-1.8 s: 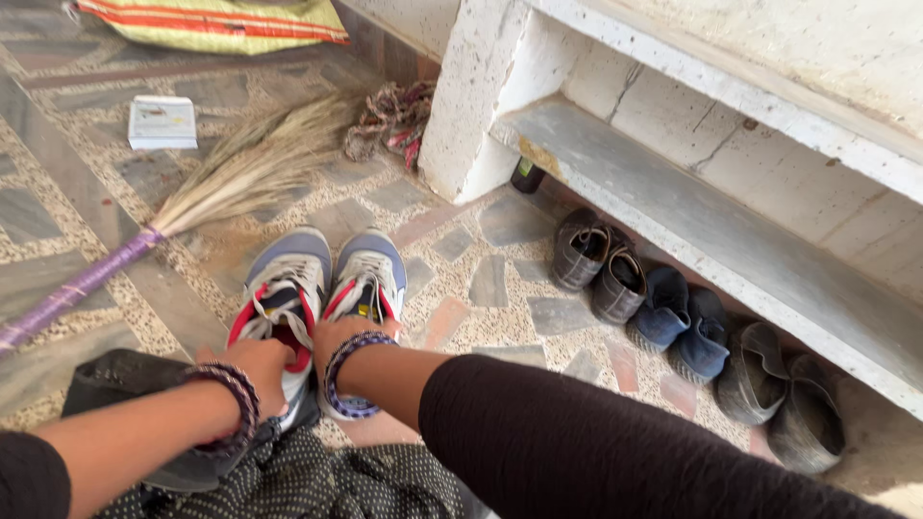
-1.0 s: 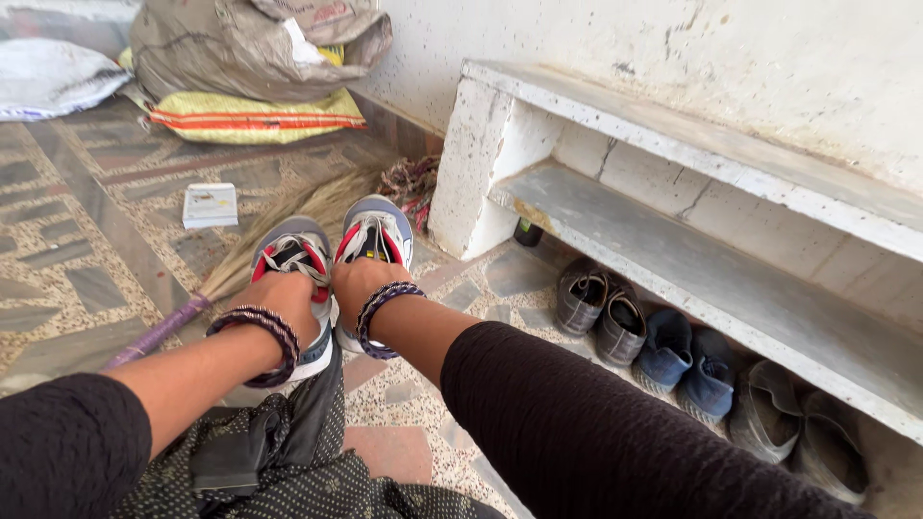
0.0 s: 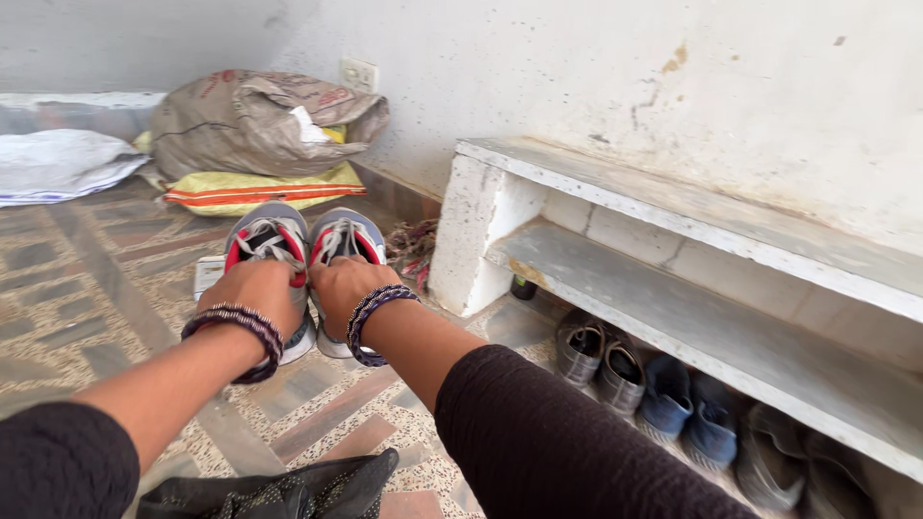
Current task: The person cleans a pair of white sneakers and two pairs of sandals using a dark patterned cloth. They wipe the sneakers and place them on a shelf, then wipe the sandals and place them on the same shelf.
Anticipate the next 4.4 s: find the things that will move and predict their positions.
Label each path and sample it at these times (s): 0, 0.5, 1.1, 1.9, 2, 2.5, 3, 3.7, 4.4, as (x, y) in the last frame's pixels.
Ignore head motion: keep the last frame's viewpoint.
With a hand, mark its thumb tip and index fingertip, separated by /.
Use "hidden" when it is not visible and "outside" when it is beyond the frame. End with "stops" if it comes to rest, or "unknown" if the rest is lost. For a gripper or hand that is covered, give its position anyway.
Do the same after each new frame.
white sneaker with red lining (left shoe): (270, 271) (307, 251) (488, 192) (896, 138) (900, 147) (872, 173) (841, 170) (860, 179) (852, 182)
white sneaker with red lining (right shoe): (346, 271) (380, 251) (495, 224) (780, 191) (784, 197) (797, 211) (791, 208) (810, 220) (797, 221)
left hand: (287, 298)/(292, 282) (325, 285)/(341, 255) (495, 205)/(503, 173) (908, 137)/(913, 121) (907, 153)/(914, 130) (866, 184)/(882, 133) (861, 208)/(809, 151) (875, 216)/(829, 156) (871, 216)/(822, 158)
right hand: (337, 310)/(321, 283) (364, 267)/(357, 254) (552, 175)/(544, 156) outside outside outside (915, 199)/outside outside outside/(922, 177)

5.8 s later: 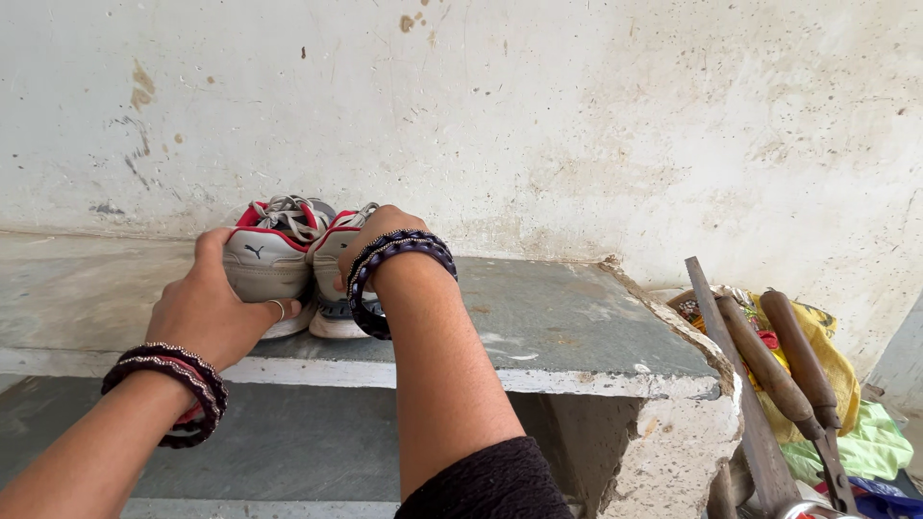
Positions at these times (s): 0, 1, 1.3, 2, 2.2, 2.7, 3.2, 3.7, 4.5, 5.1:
white sneaker with red lining (left shoe): (277, 261) (286, 255) (255, 284) stops
white sneaker with red lining (right shoe): (342, 271) (357, 262) (370, 270) stops
left hand: (294, 314)/(227, 236) (321, 311)/(194, 254) (231, 265)/(201, 247) unknown
right hand: (321, 292)/(361, 248) (312, 300)/(395, 241) (262, 189)/(275, 187) unknown

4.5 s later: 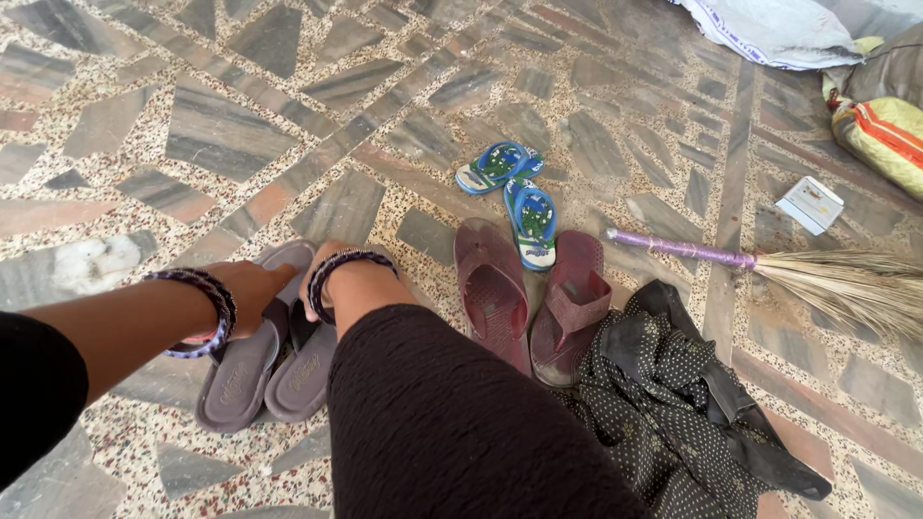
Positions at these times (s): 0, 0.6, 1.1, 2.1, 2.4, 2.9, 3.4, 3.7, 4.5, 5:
purple-grey sandal (left shoe): (255, 342) (324, 211) (416, 165) (667, 249) (912, 392) outside outside outside outside outside
purple-grey sandal (right shoe): (310, 350) (413, 245) (547, 168) (726, 264) outside outside outside outside outside outside
dark dotted cloth: (678, 418) (678, 418) (678, 418) (678, 418) (678, 418) (678, 418) (678, 418) (678, 418) (678, 418) (765, 505)
left hand: (250, 312)/(296, 269) (313, 245)/(349, 204) (378, 178)/(399, 169) (634, 216)/(676, 213) (891, 338)/(922, 334) outside outside outside outside/(898, 422) (717, 457)/(720, 442)
right hand: (352, 323)/(356, 305) (396, 210)/(414, 175) (492, 179)/(511, 157) (740, 225)/(747, 189) outside outside outside outside outside outside

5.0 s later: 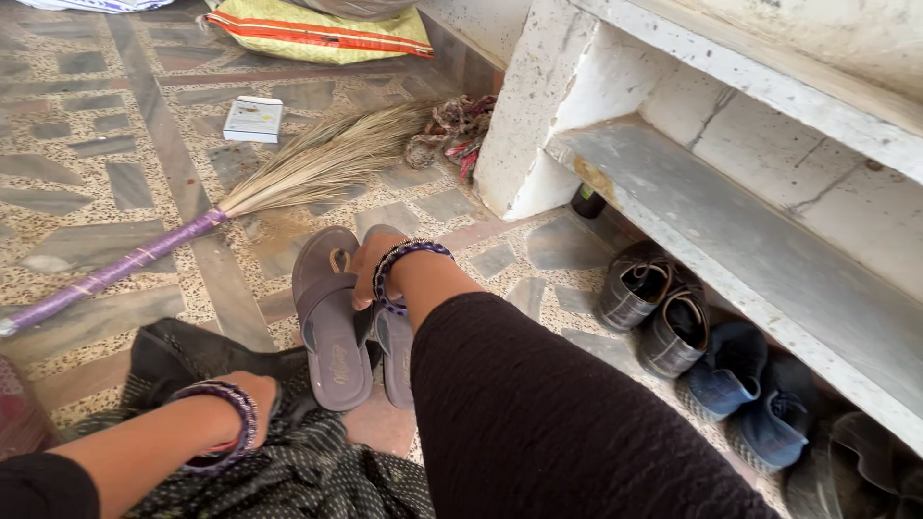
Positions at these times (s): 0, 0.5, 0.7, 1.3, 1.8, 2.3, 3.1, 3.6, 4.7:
purple-grey sandal (left shoe): (330, 317) (349, 323) (344, 312) (288, 331) (183, 360) (211, 367) (201, 390) (204, 386) (184, 404)
dark dotted cloth: (267, 440) (289, 486) (284, 490) (265, 509) (265, 509) outside outside outside outside
left hand: (236, 429)/(251, 399) (292, 470)/(303, 416) (297, 468)/(303, 432) (212, 341)/(200, 313) (192, 353)/(155, 340) (191, 397)/(176, 403) (194, 378)/(227, 348) (187, 377)/(203, 352) (189, 374)/(184, 386)
right hand: (359, 308)/(363, 280) (378, 298)/(367, 273) (374, 287)/(366, 277) (295, 285)/(273, 292) (209, 345)/(230, 317) (250, 434)/(241, 418) (221, 453)/(218, 431) outside/(174, 505) (193, 457)/(199, 391)

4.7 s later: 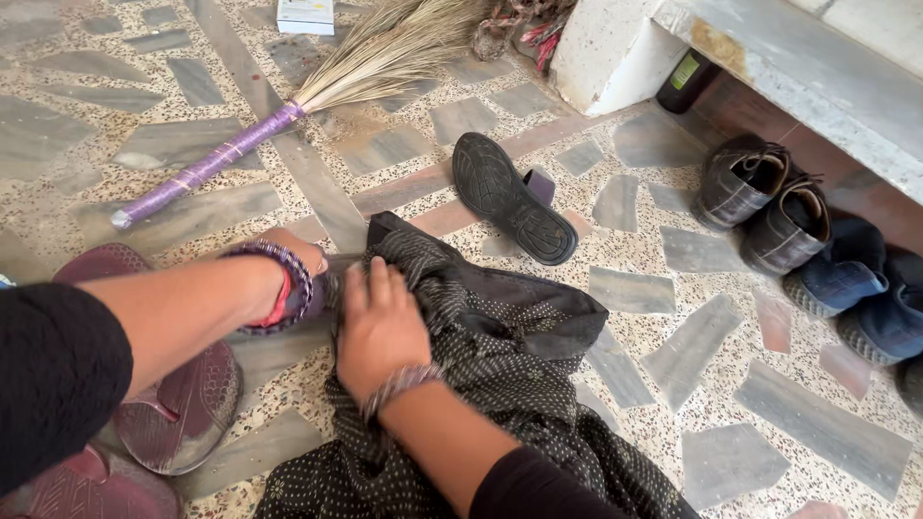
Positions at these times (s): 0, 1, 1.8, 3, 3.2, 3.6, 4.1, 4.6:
purple-grey sandal (left shoe): (320, 288) (333, 307) (309, 322) (334, 283) (335, 241) (354, 230) (353, 237) (340, 231)
dark dotted cloth: (454, 382) (470, 370) (470, 382) (452, 372) (450, 378) (462, 381) (461, 417) (485, 401)
left hand: (323, 259)/(317, 272) (358, 278)/(335, 298) (335, 290)/(333, 297) (333, 290)/(312, 280) (327, 253)/(338, 245) (351, 266)/(358, 259) (340, 254)/(351, 246) (347, 248)/(348, 236)
right hand: (358, 322)/(356, 261) (409, 324)/(400, 296) (393, 331)/(390, 318) (426, 309)/(410, 281) (420, 273)/(408, 213) (414, 346)/(395, 282) (425, 330)/(413, 298) (424, 358)/(406, 337)

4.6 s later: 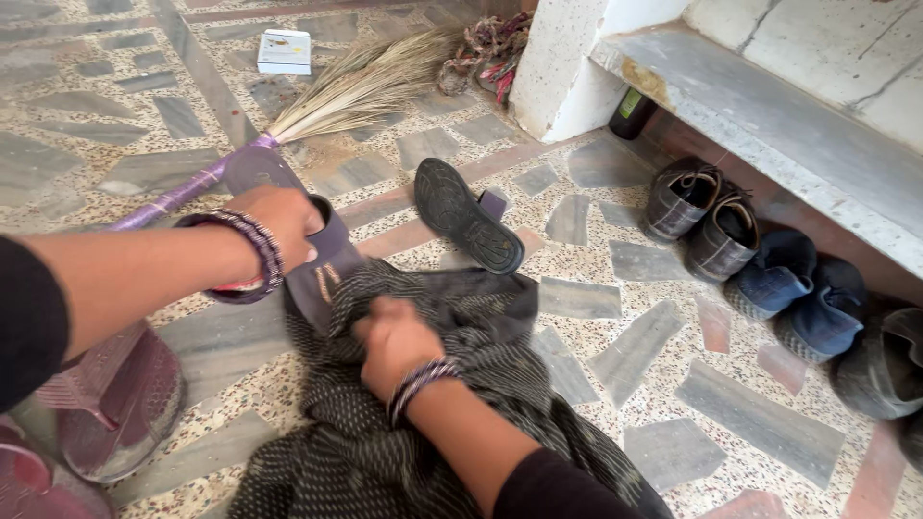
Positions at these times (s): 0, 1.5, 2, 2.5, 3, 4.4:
purple-grey sandal (left shoe): (300, 238) (232, 279) (285, 274) (288, 308) (293, 311) (286, 344)
dark dotted cloth: (425, 389) (405, 361) (407, 358) (402, 361) (396, 375) (404, 355)
left hand: (305, 253)/(308, 242) (278, 227)/(273, 225) (300, 227)/(300, 233) (292, 266)/(307, 240) (308, 277)/(323, 265) (272, 316)/(325, 298)
right hand: (377, 355)/(362, 336) (322, 306)/(298, 268) (359, 322)/(350, 288) (345, 308)/(370, 248) (395, 308)/(397, 278) (376, 306)/(366, 280)

